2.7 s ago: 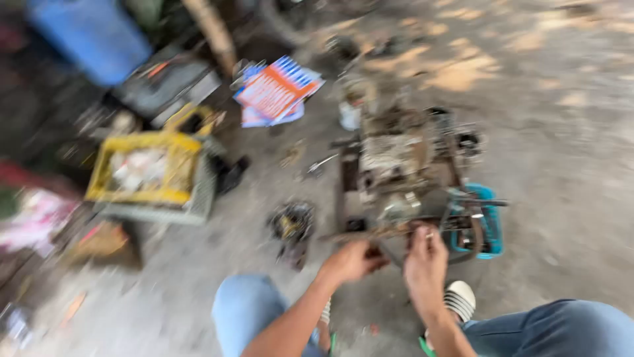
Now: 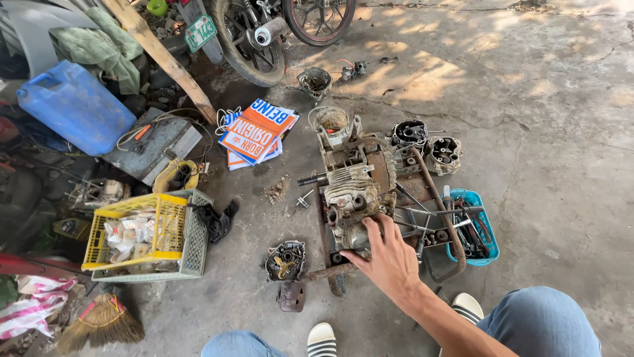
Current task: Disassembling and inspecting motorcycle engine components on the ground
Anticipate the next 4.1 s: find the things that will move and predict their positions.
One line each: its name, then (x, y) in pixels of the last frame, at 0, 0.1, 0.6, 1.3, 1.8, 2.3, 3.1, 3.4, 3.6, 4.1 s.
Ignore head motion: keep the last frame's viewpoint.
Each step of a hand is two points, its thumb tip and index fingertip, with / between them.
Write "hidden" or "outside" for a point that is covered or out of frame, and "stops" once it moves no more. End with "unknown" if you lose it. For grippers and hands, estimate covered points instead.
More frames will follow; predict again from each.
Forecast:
metal valve cover: (361, 236) (361, 236) (372, 233) (373, 231) (374, 232) (373, 231) (378, 230) (376, 232) (377, 233) (381, 239)
right hand: (343, 251)/(369, 218) (341, 252)/(376, 216) (347, 238)/(391, 224) (351, 236)/(389, 231) (351, 236)/(390, 230) (349, 238)/(387, 229) (353, 231)/(389, 230) (350, 239)/(390, 229) (352, 236)/(389, 231) (358, 244)/(395, 240)

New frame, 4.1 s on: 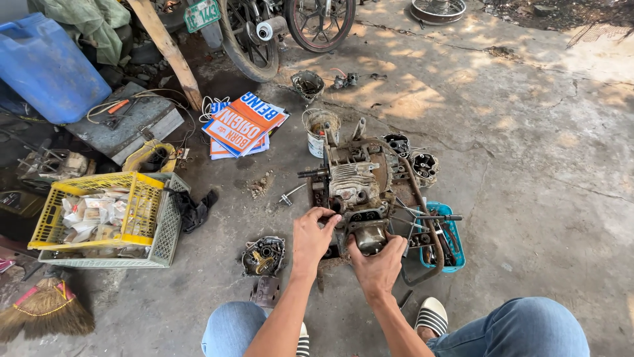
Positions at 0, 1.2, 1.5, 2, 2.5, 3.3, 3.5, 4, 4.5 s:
metal valve cover: (369, 238) (445, 240) (449, 240) (454, 239) (433, 238) (427, 238) (431, 235) (415, 236) (402, 244)
bunch of small bolts: hidden hidden hidden hidden hidden (377, 269) (370, 266) (357, 260) hidden
left hand: (337, 219)/(332, 214) (328, 219)/(327, 215) (330, 221)/(330, 217) (332, 222)/(331, 219) (409, 277)/(403, 268) (420, 286)/(434, 280) (410, 282)/(385, 259) (381, 255)/(381, 250) (368, 266)/(367, 261)
right hand: (352, 239)/(386, 238) (469, 228)/(418, 224) (459, 232)/(415, 223) (446, 237)/(416, 219) (445, 233)/(423, 222) (445, 244)/(422, 235) (450, 241)/(424, 232) (456, 237)/(416, 233) (419, 264)/(407, 242)

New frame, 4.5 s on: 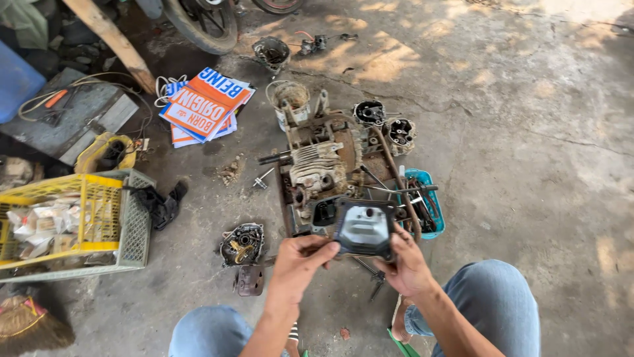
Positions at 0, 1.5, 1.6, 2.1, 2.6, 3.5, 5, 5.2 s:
metal valve cover: (365, 228) (376, 155) stops
left hand: (337, 250)/(336, 244) (264, 199)/(270, 200) (262, 198)/(269, 200) (274, 201)/(274, 199) (290, 220)/(286, 210) (324, 215)/(293, 195) (319, 206)/(296, 201) (318, 207)/(296, 201)
right hand: (391, 240)/(379, 217) (392, 159)/(391, 161) (395, 152)/(399, 157) (400, 191)/(407, 185) (415, 203)/(416, 203) (346, 210)/(376, 189) (338, 203)/(360, 199) (339, 204)/(360, 199)

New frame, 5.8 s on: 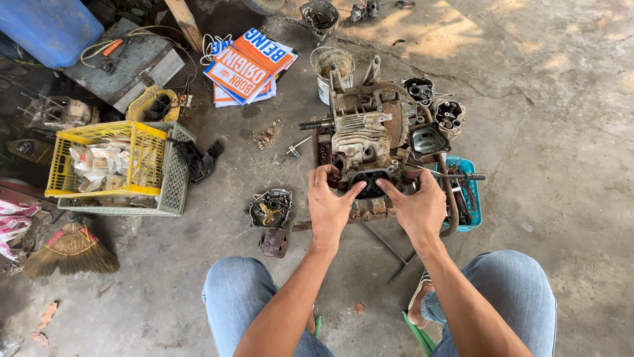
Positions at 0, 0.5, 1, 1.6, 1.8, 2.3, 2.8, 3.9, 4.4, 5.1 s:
left hand: (368, 184)/(339, 176) (362, 183)/(339, 175) (363, 206)/(357, 198) (360, 209)/(355, 201) (360, 211)/(354, 203) (355, 187)/(333, 185) (367, 187)/(343, 182) (379, 182)/(345, 178) stops
right hand: (380, 183)/(406, 181) (405, 186)/(411, 185) (375, 207)/(385, 195) (375, 207)/(386, 198) (376, 205)/(386, 194) (373, 201)/(385, 198) (375, 202)/(384, 199) (371, 199)/(384, 205) (370, 207)/(384, 207) (376, 199)/(373, 205)

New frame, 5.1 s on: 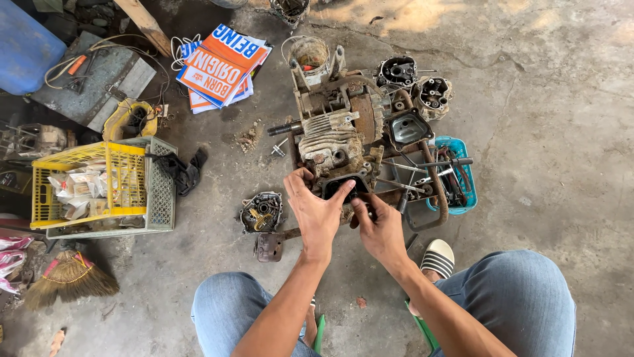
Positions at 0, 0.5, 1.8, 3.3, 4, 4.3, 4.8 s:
left hand: (358, 181)/(316, 179) (357, 180)/(311, 175) (355, 186)/(314, 172) (340, 209)/(331, 202) (344, 201)/(337, 202) stops
right hand: (352, 200)/(350, 206) (354, 199)/(351, 206) (354, 199)/(352, 212) (347, 200)/(361, 198) (349, 200)/(357, 204) (351, 199)/(360, 208) (353, 200)/(356, 202)

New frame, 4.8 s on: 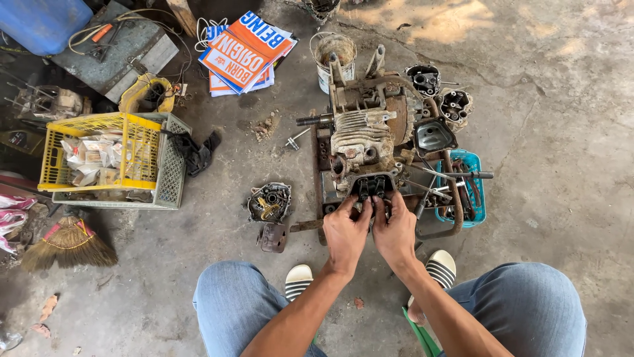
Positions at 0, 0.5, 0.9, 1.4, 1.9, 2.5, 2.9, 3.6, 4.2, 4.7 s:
right hand: (377, 199)/(379, 201) (377, 202)/(383, 208) (378, 198)/(380, 203) (372, 197)/(379, 199) (375, 201)/(380, 207) (384, 193)/(379, 210) (380, 193)/(380, 213) (383, 193)/(378, 215) (380, 194)/(373, 214) (378, 198)/(383, 204)

